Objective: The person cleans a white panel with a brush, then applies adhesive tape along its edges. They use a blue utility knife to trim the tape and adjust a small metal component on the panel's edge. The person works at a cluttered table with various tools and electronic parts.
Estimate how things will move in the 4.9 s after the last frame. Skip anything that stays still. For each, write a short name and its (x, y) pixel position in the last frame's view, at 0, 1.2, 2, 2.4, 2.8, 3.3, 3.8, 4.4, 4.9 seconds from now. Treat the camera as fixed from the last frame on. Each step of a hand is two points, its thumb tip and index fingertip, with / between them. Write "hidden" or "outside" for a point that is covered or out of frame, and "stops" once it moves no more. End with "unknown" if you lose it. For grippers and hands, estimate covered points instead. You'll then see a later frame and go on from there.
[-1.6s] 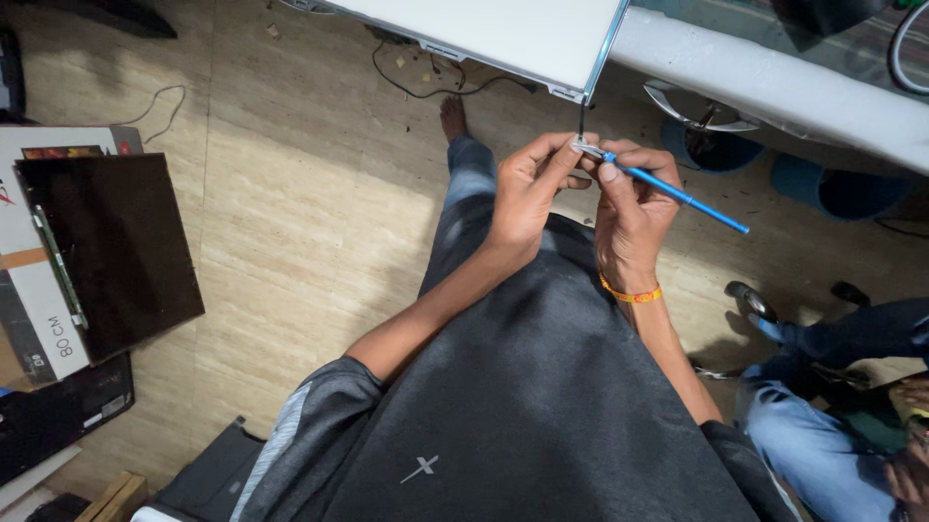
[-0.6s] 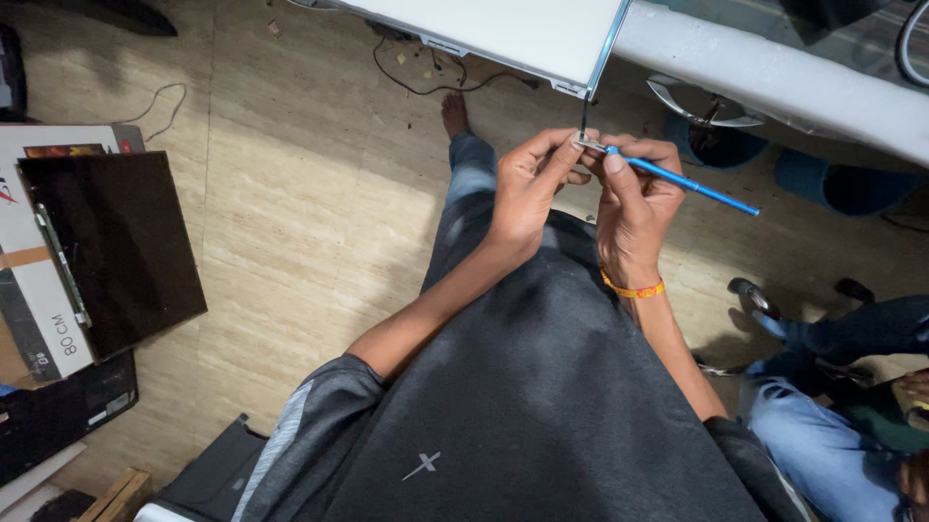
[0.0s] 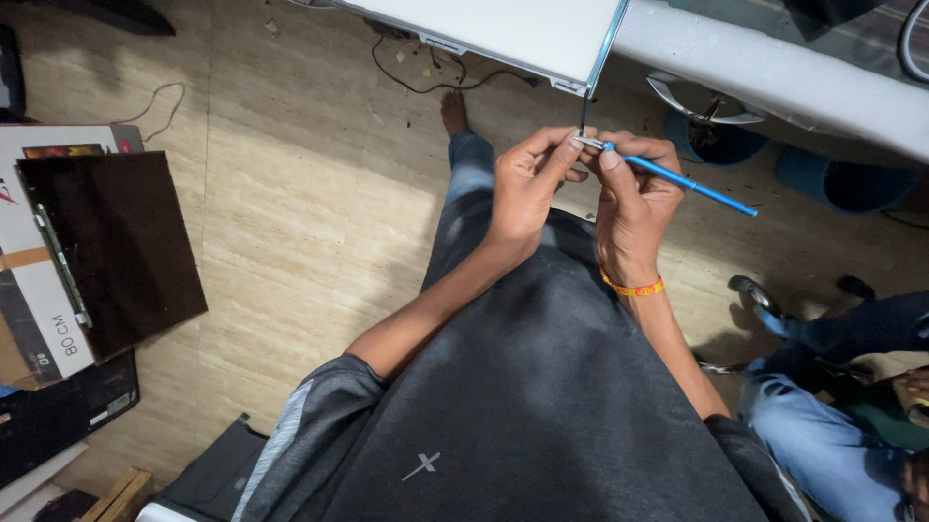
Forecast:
blue utility knife: (669, 175) (669, 175) (665, 181) (660, 177) (666, 168) (632, 174) (647, 160) (694, 74) (698, 60)
left hand: (576, 142)/(589, 132) (577, 143)/(590, 133) (576, 141)/(589, 131) (576, 141)/(588, 138) (573, 138)/(587, 128) (566, 130)/(573, 116) (571, 130)/(575, 114) (554, 138)/(564, 120) (550, 118)/(543, 94)
right hand: (608, 155)/(625, 150) (608, 156)/(623, 150) (604, 157)/(624, 152) (606, 152)/(626, 145) (616, 143)/(631, 135) (578, 150)/(593, 128) (590, 130)/(601, 124) (625, 45)/(644, 36) (631, 25)/(647, 16)

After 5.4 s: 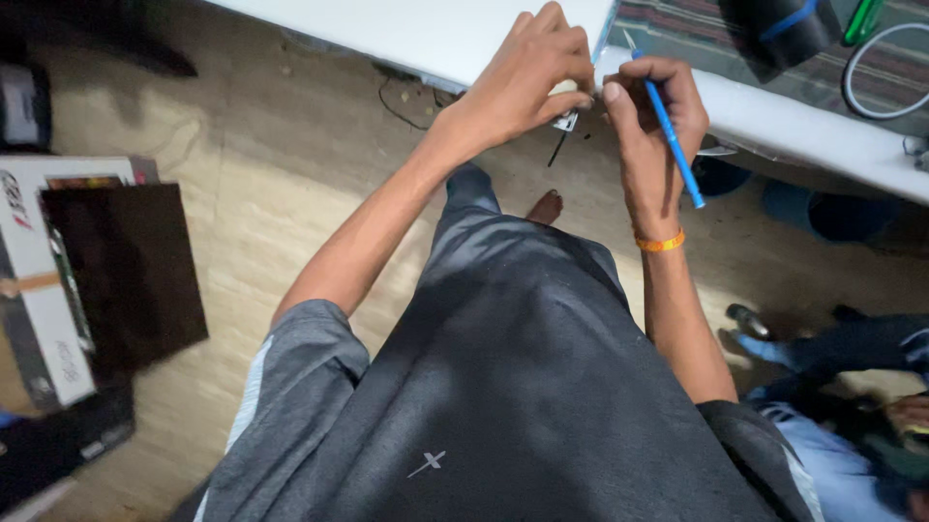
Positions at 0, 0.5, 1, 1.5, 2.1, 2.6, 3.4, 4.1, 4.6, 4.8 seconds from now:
blue utility knife: (665, 123) (566, 228) (480, 200) (486, 192) (482, 186) (487, 191) (550, 303) (501, 292) (476, 257) (465, 250)
left hand: (591, 110)/(586, 90) (564, 140)/(563, 124) (567, 148)/(578, 143) (577, 161)/(584, 154) (576, 162)/(582, 154) (576, 162)/(586, 151) (596, 154)/(595, 132) (579, 156)/(585, 133) (510, 197)/(539, 202) (495, 189)/(516, 192)
right hand: (614, 84)/(631, 69) (572, 188)/(593, 178) (521, 171)/(529, 179) (528, 164)/(528, 174) (526, 160)/(528, 169) (529, 166)/(521, 174) (593, 271)/(589, 269) (533, 267)/(528, 262) (512, 208)/(520, 212) (507, 198)/(511, 201)

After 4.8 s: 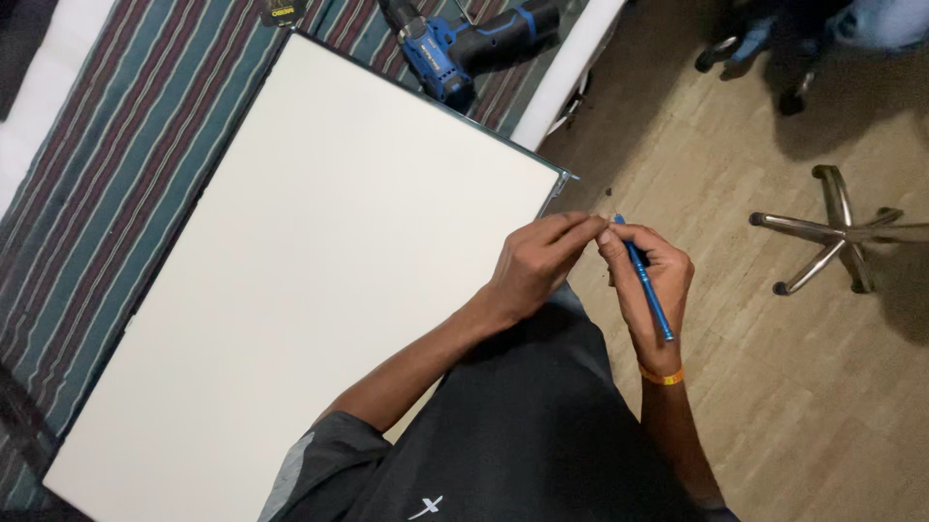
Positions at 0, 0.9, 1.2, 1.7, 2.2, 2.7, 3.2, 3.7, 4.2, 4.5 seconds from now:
blue utility knife: (642, 274) (609, 253) (632, 258) (645, 264) (647, 239) (688, 128) (739, 28) outside (623, 111) (388, 391)
thin roll of black adhesive tape: hidden outside outside outside outside outside outside outside (464, 204) (362, 501)
left hand: (589, 240)/(598, 223) (566, 210)/(575, 204) (557, 204)/(563, 201) (579, 209)/(580, 215) (602, 191)/(617, 199) (627, 95)/(619, 100) outside outside (494, 204)/(485, 202) (380, 490)/(384, 479)
right hand: (603, 230)/(602, 229) (577, 220)/(578, 201) (602, 219)/(600, 202) (616, 223)/(616, 207) (609, 202)/(615, 186) (666, 88)/(676, 102) outside outside (590, 103)/(599, 95) (360, 402)/(357, 384)

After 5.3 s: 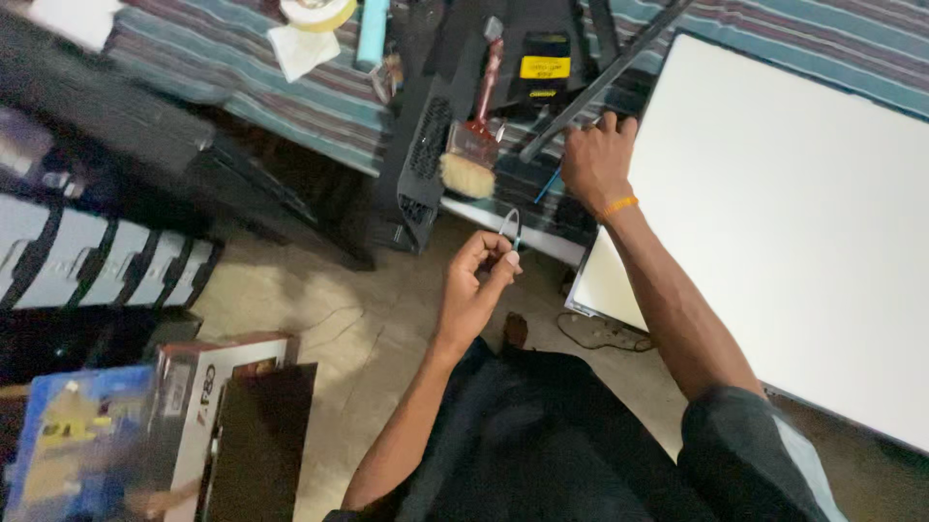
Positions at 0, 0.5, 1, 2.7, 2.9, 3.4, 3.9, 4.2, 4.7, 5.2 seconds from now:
thin roll of black adhesive tape: (508, 236) (600, 260) (661, 203) hidden hidden (665, 148) (648, 104) (650, 101) (643, 96) (642, 94)
left hand: (514, 257)/(513, 255) (595, 257)/(599, 251) (627, 146)/(633, 153) (620, 37)/(628, 43) (644, 90)/(647, 93) (691, 117)/(687, 119) (675, 69)/(674, 81) (671, 67)/(672, 78) (665, 52)/(662, 60) (655, 67)/(654, 70)
right hand: (569, 147)/(574, 141) (595, 261)/(616, 233) (690, 224)/(696, 213) unknown

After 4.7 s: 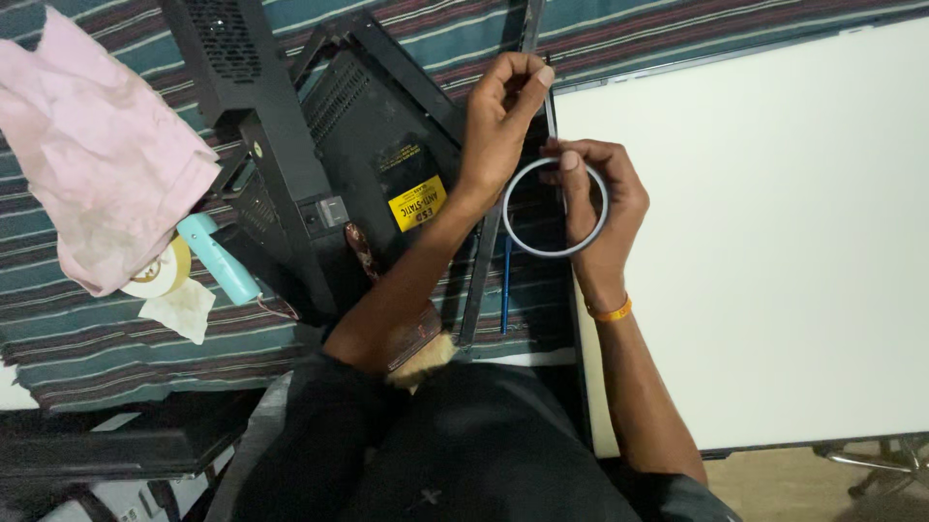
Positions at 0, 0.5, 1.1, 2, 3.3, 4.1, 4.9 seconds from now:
thin roll of black adhesive tape: (555, 207) (552, 197) (553, 202) (543, 202) (541, 209) (547, 271) (550, 337)
left hand: (548, 77)/(549, 78) (544, 69)/(545, 70) (541, 69)/(545, 67) (540, 76)/(532, 64) (534, 103)/(529, 99) (538, 132)/(539, 124) (526, 145)/(538, 127)
right hand: (565, 154)/(564, 150) (550, 143)/(553, 133) (551, 147)/(554, 134) (546, 149)/(550, 134) (539, 157)/(544, 139) (551, 225)/(556, 209) (553, 296)/(560, 273)

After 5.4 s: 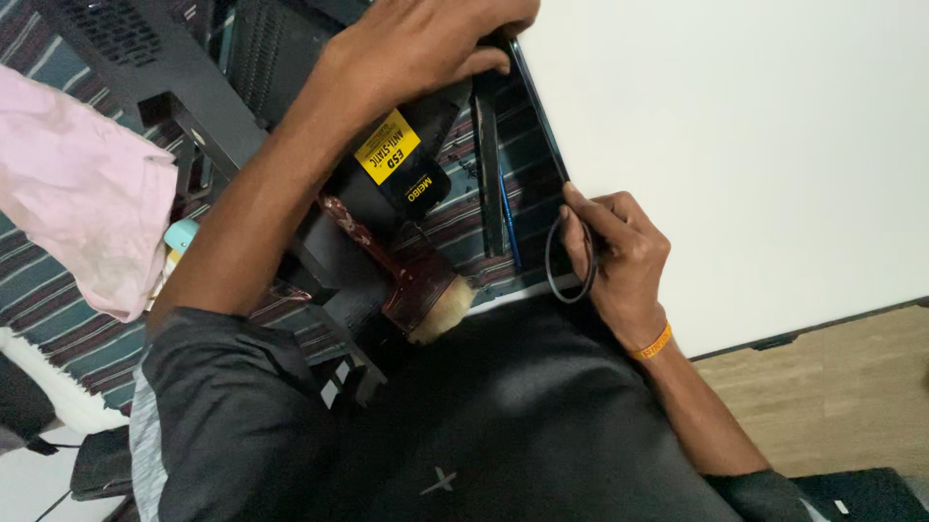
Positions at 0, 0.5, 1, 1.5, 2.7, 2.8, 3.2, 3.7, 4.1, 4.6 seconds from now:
thin roll of black adhesive tape: (569, 255) (565, 256) (566, 258) (567, 255) (560, 253) (568, 252) (574, 233) (602, 261) (585, 301) (615, 332)
left hand: (505, 65)/(512, 29) (528, 145)/(540, 100) (533, 123)/(541, 93) (534, 114)/(541, 112) (568, 146)/(559, 164) (567, 146)/(557, 164) (566, 149)/(555, 168) (570, 236)/(576, 226) (617, 296)/(622, 296) (628, 328)/(623, 334)
right hand: (565, 209)/(568, 183) (563, 209)/(567, 185) (562, 211)/(566, 187) (562, 209)/(566, 186) (590, 241)/(596, 215) (601, 251)/(609, 226) (617, 236)/(611, 220) (602, 251)/(622, 221) (605, 271)/(613, 249) (602, 292)/(601, 274)

